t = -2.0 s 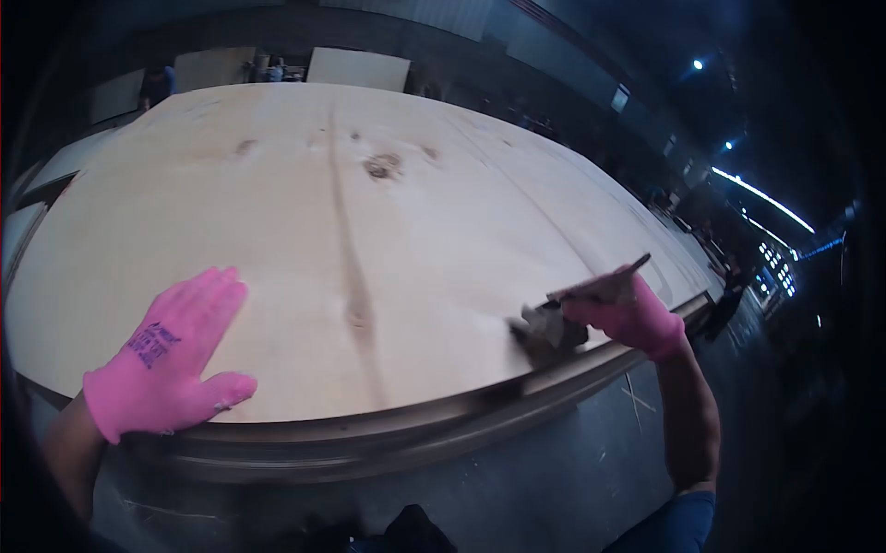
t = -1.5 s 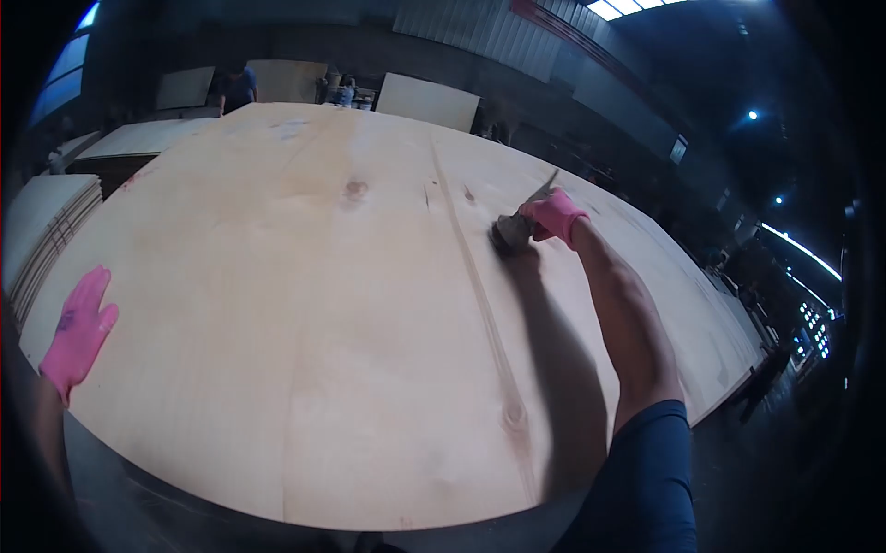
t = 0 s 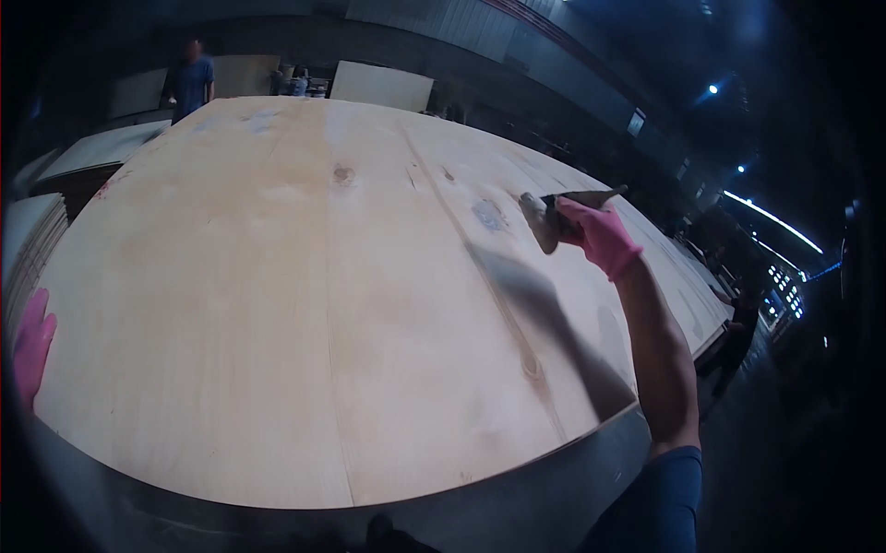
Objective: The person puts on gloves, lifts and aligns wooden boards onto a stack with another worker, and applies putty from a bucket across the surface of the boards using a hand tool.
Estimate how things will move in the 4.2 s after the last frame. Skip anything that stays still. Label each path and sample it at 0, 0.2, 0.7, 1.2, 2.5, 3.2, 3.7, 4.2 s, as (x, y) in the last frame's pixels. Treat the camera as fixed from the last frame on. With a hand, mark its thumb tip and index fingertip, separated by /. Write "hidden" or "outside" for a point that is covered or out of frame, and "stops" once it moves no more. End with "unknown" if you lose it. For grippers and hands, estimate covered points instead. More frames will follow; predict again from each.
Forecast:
putty scraper with lump of putty: (556, 212) (525, 198) (593, 291) (552, 310) (361, 137) (357, 281) (347, 444) (74, 257)
left hand: (50, 326)/(42, 294) (52, 321)/(45, 293) (64, 293)/(60, 274) (51, 315)/(48, 283) (38, 307)/(34, 281) (33, 338)/(29, 298) (35, 341)/(32, 300) (29, 350)/(33, 309)
right hand: (564, 202)/(556, 201) (521, 183)/(520, 184) (596, 294)/(584, 283) (551, 309)/(542, 292) (352, 129)/(363, 129) (363, 286)/(357, 269) (349, 454)/(338, 421) (67, 255)/(80, 251)

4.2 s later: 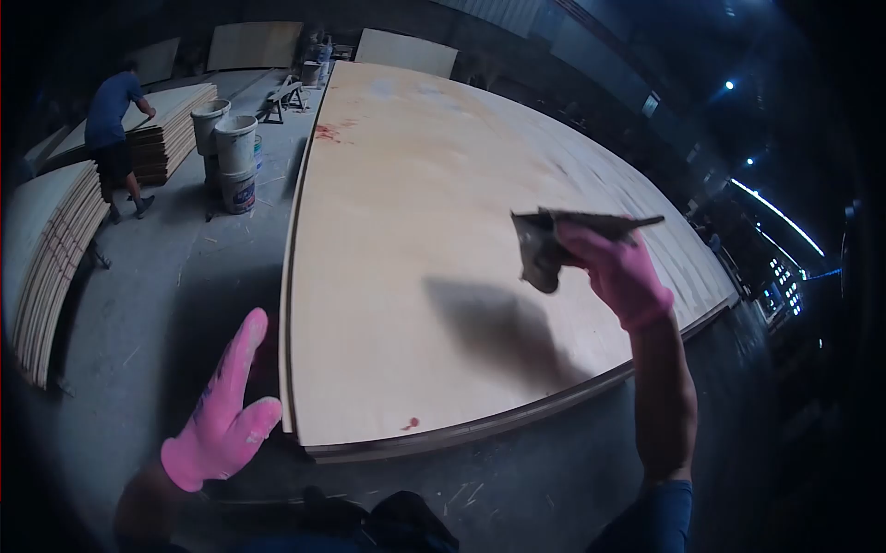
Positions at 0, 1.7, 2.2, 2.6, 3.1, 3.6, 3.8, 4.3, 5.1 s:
putty scraper with lump of putty: (556, 238) hidden (344, 38) (427, 56) (450, 77) (374, 52) (338, 48) (226, 84) hidden

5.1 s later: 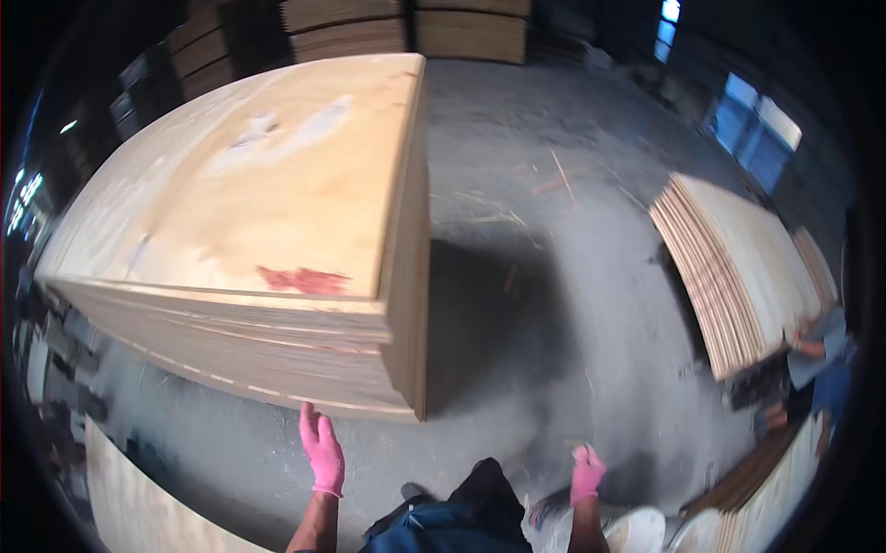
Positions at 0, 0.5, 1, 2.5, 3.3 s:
large plywood sheet with knots and red marks: (208, 166) (174, 154) (115, 205) (56, 383) (49, 290)
left hand: (324, 420)/(307, 404) (247, 350)/(223, 351) (283, 335)/(256, 341) (214, 375)/(241, 373) (208, 428)/(247, 437)
right hand: (581, 452)/(584, 445) (361, 265)/(336, 245) (302, 321)/(273, 313) (310, 396)/(299, 364) (329, 401)/(327, 365)

